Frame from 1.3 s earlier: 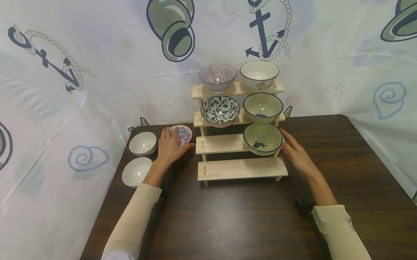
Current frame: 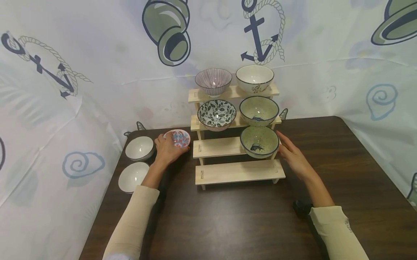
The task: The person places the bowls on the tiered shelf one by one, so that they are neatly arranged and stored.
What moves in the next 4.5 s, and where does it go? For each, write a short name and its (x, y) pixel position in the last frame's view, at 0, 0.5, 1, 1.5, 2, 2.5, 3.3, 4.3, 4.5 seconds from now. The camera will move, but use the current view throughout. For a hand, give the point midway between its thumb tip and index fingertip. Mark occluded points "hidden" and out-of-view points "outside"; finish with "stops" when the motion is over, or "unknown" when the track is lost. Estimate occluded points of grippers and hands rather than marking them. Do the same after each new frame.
red and blue floral bowl: (177, 139) (174, 138) (170, 139) (169, 139) (169, 142) (175, 150) (178, 152) (195, 157) (200, 158)
left hand: (175, 140) (170, 138) (166, 139) (165, 139) (164, 142) (171, 150) (175, 153) (192, 159) (196, 160)

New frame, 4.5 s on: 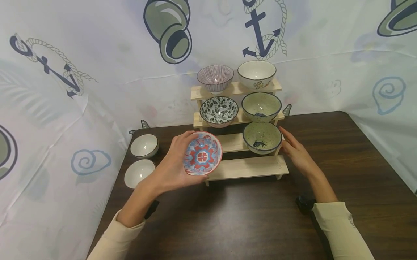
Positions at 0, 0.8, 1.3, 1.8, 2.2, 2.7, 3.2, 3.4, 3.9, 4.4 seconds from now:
red and blue floral bowl: (202, 154) (212, 153) (216, 150) (219, 147) (221, 145) stops
left hand: (198, 156) (208, 155) (213, 152) (216, 148) (218, 147) (218, 144) (217, 142) (212, 143) (203, 149) (193, 152)

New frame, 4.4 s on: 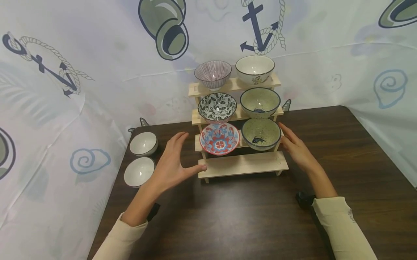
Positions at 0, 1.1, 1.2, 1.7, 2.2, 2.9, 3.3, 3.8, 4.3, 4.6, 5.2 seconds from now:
white bowl with dark rim: (139, 173) (139, 173) (139, 173) (139, 173) (139, 173) (139, 173) (139, 173) (141, 171) (141, 169) (143, 166) (146, 159)
left hand: (192, 149) (170, 156) (168, 156) (161, 158) (155, 159) (148, 163) (146, 167) (144, 167) (142, 167) (144, 163) (148, 157)

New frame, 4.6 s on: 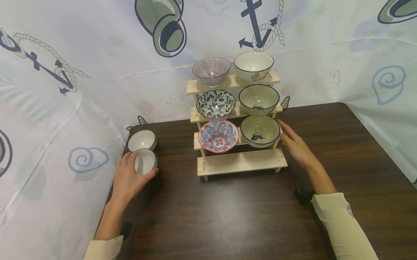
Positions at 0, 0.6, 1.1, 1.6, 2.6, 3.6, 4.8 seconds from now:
white bowl with dark rim: (141, 164) (144, 157) (147, 155) (155, 155) (172, 161) (191, 171) (219, 177)
left hand: (143, 161) (146, 155) (150, 153) (158, 154) (175, 162) (194, 174) (221, 181)

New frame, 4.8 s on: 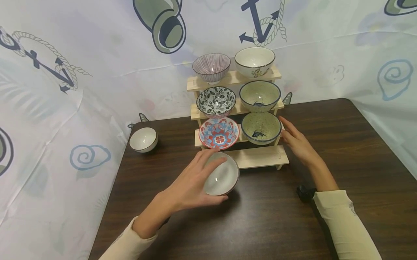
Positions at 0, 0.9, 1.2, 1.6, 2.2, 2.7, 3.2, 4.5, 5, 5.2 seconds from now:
white bowl with dark rim: (219, 174) (235, 174) (241, 174) (246, 172) (253, 168) (258, 165) (262, 163) (265, 157) stops
left hand: (221, 178) (237, 179) (243, 178) (247, 175) (252, 172) (257, 168) (260, 165) (260, 164) (255, 172) (252, 174)

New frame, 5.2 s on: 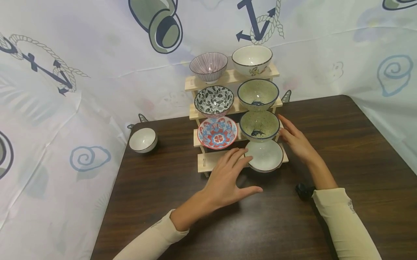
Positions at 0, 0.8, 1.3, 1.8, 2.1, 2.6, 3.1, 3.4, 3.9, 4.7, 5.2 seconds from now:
left hand: (251, 173) (232, 177) (220, 175) (206, 168) (196, 163) (180, 152) (169, 145) (165, 143) (159, 141) (151, 137) (147, 135)

